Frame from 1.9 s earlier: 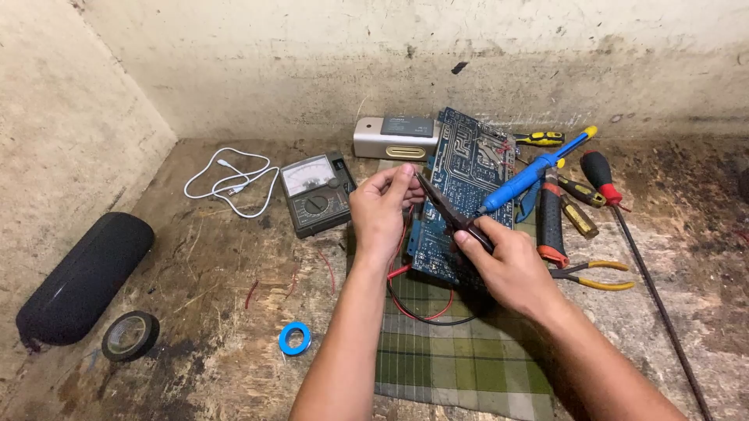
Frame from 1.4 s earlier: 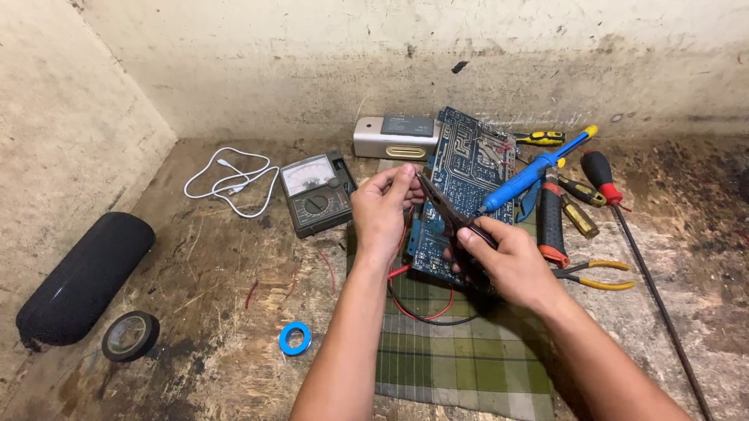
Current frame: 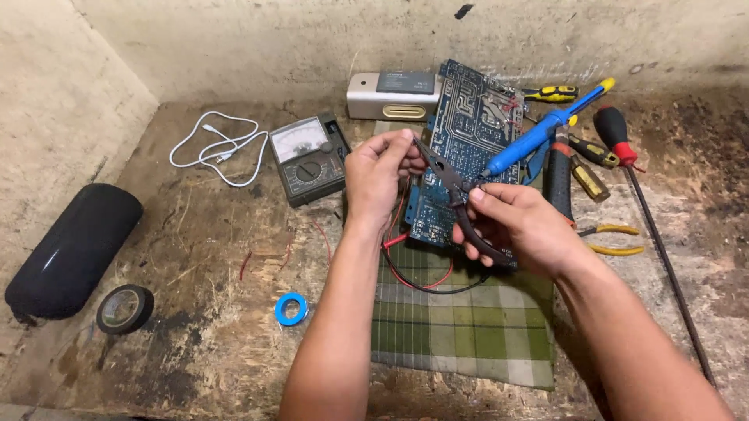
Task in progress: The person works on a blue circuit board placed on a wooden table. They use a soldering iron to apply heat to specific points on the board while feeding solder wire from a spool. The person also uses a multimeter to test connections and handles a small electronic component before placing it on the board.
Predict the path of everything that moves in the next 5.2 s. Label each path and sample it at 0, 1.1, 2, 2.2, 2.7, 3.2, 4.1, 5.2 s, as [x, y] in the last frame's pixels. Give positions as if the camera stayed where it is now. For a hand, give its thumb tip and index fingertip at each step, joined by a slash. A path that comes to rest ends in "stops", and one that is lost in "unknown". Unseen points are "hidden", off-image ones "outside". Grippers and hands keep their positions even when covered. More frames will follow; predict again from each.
dark-handled long-nose pliers: [458, 193] [610, 136] [615, 158] stops
orange and black utility knife: [558, 175] [558, 175] [569, 111] [545, 90] [567, 144] [536, 123] outside outside
small green electronic component: [411, 136] [385, 128] hidden hidden hidden hidden [414, 51] [411, 38]
left hand: [406, 134]/[414, 137] [378, 130]/[383, 126] [378, 149]/[381, 147] [383, 144]/[384, 142] [390, 150]/[390, 147] [394, 150]/[390, 138] [410, 49]/[402, 46] [411, 42]/[402, 38]
right hand: [467, 194]/[471, 220] [544, 169]/[578, 160] [540, 161]/[551, 136] [541, 150]/[541, 136] [536, 158]/[532, 149] [480, 161]/[477, 132] [461, 34]/[456, 22] [443, 30]/[438, 21]

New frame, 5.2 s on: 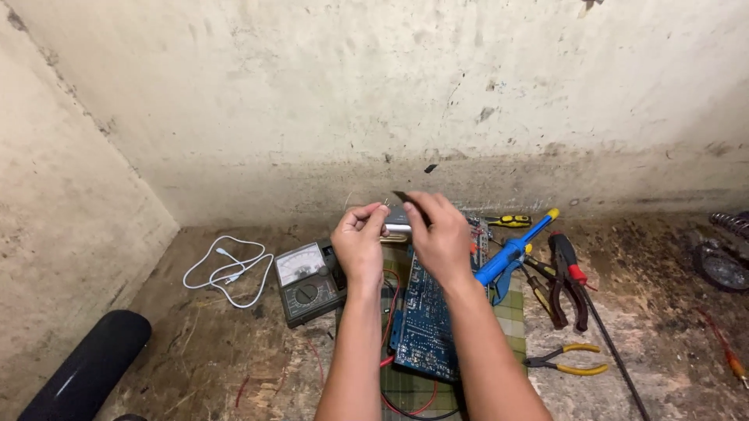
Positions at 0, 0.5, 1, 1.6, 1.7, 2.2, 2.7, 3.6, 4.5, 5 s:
orange and black utility knife: [417, 210] [415, 212] [415, 208] [417, 210] [418, 210] [409, 216] [416, 206] [411, 213] [415, 224] [422, 225]
small green electronic component: [385, 205] [385, 203] [382, 201] [378, 201] [379, 200] [379, 200] [373, 202] [383, 197] [376, 194] [371, 196]
left hand: [385, 208]/[379, 204] [385, 209]/[379, 204] [382, 207]/[377, 201] [379, 205]/[372, 198] [380, 205]/[371, 197] [386, 205]/[373, 198] [374, 203]/[364, 199] [382, 200]/[377, 192] [372, 197]/[369, 189] [365, 200]/[368, 195]
right hand: [407, 204]/[403, 197] [405, 206]/[402, 199] [409, 202]/[403, 193] [406, 200]/[399, 192] [407, 200]/[400, 191] [395, 207]/[387, 198] [410, 202]/[407, 193] [397, 203]/[389, 198] [388, 209]/[381, 192] [383, 214]/[377, 192]

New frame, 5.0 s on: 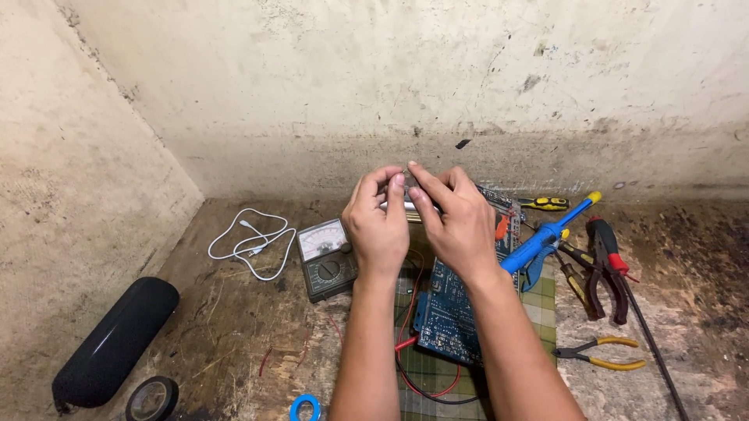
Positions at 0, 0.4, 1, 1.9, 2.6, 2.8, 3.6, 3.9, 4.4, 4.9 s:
orange and black utility knife: [456, 205] [458, 200] [450, 207] [456, 206] [439, 192] [438, 193] [467, 218] [526, 277] [559, 294] [559, 294]
orange soldering iron: hidden hidden hidden hidden hidden hidden hidden outside outside [663, 257]
small green electronic component: [403, 172] [396, 168] [401, 170] [395, 171] [418, 173] [420, 173] [402, 171] [422, 175] [405, 183] [390, 246]
left hand: [396, 175]/[399, 170] [390, 175]/[392, 167] [395, 173]/[395, 166] [388, 177]/[394, 169] [414, 175]/[418, 170] [416, 174]/[418, 168] [397, 174]/[399, 169] [417, 175]/[415, 167] [407, 195]/[399, 177] [391, 249]/[385, 241]
right hand: [415, 192]/[408, 168] [437, 182]/[425, 160] [421, 189]/[409, 166] [427, 188]/[418, 173] [455, 176]/[438, 179] [454, 176]/[437, 180] [491, 171]/[474, 174] [527, 213]/[526, 221] outside unknown

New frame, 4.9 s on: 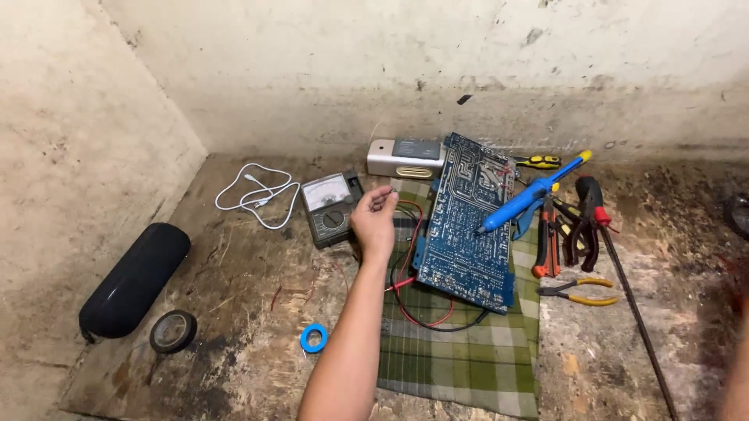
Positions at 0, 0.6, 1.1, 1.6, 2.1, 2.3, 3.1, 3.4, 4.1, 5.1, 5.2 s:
orange soldering iron: [644, 190] [457, 195] [452, 201] stops
small green electronic component: [394, 191] [386, 184] stops
left hand: [396, 194]/[390, 186] [386, 188]/[381, 182] stops

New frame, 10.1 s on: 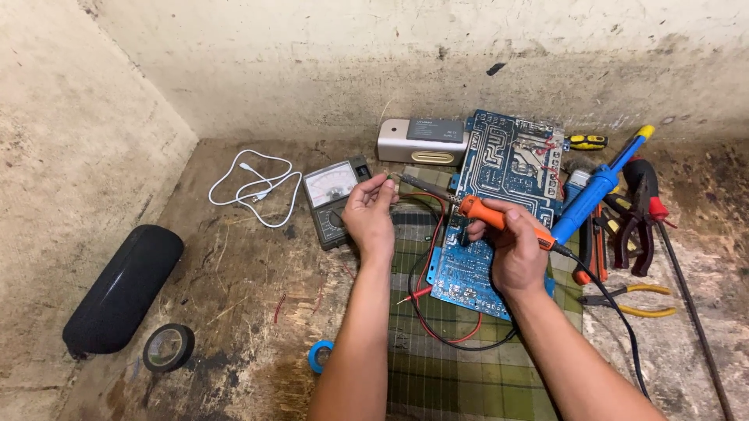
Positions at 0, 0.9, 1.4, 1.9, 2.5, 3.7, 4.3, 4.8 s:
orange soldering iron: [479, 209] [481, 209] [587, 183] outside outside hidden hidden hidden
yellow-handled cutters: [625, 298] [625, 298] [625, 298] [625, 298] [625, 298] [449, 181] [427, 199] [408, 200]
small green electronic component: [390, 177] [391, 177] [392, 179] [394, 180] [390, 181] [422, 182] [382, 171] [380, 171]
left hand: [391, 181]/[383, 176] [391, 181]/[384, 176] [393, 182]/[383, 172] [393, 185]/[389, 177] [391, 186]/[386, 175] [419, 187]/[419, 175] [382, 177]/[375, 168] [378, 178]/[372, 169]
right hand: [509, 215]/[487, 199] [514, 214]/[489, 199] [601, 187]/[584, 173] outside [722, 229]/[718, 223] [426, 189]/[431, 181] [414, 193]/[430, 216] [399, 204]/[418, 222]

